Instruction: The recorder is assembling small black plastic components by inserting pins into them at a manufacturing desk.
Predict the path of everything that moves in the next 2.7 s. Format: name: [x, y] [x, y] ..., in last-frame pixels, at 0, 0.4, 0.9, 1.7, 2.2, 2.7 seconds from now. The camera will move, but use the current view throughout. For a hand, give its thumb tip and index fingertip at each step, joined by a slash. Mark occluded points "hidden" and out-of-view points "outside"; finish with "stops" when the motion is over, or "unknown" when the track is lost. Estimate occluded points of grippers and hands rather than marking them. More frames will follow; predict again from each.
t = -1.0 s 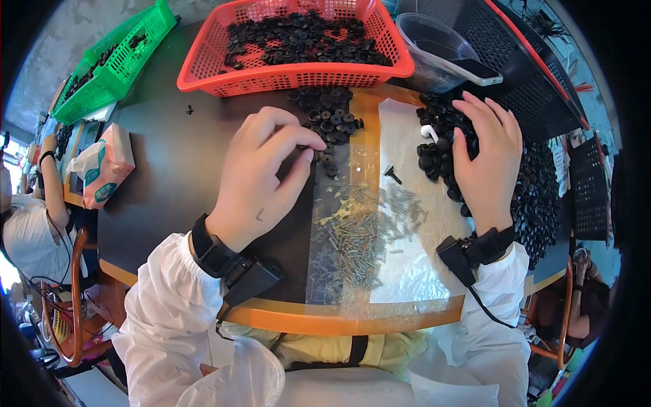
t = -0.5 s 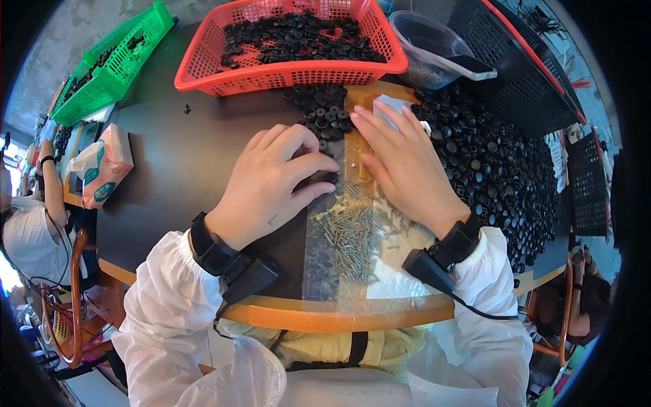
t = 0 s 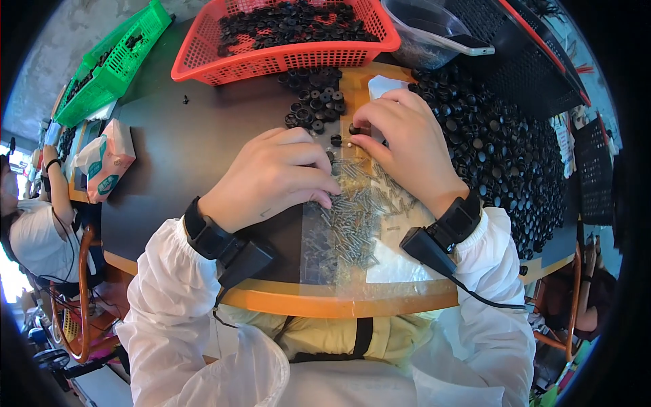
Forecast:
small black plastic cap: [355, 129] [359, 131] [354, 153] [348, 165] [350, 170] [345, 176]
small metal pin: hidden hidden [332, 152] [336, 164] [338, 170] hidden
left hand: [323, 206]/[330, 191] [320, 193]/[321, 179] [317, 157]/[322, 137] [327, 176]/[319, 148] [329, 178]/[322, 148] [334, 189]/[325, 147]
right hand: [362, 141]/[365, 124] [365, 141]/[362, 124] [358, 165]/[355, 140] [354, 176]/[350, 154] [358, 174]/[346, 158] [351, 189]/[347, 168]

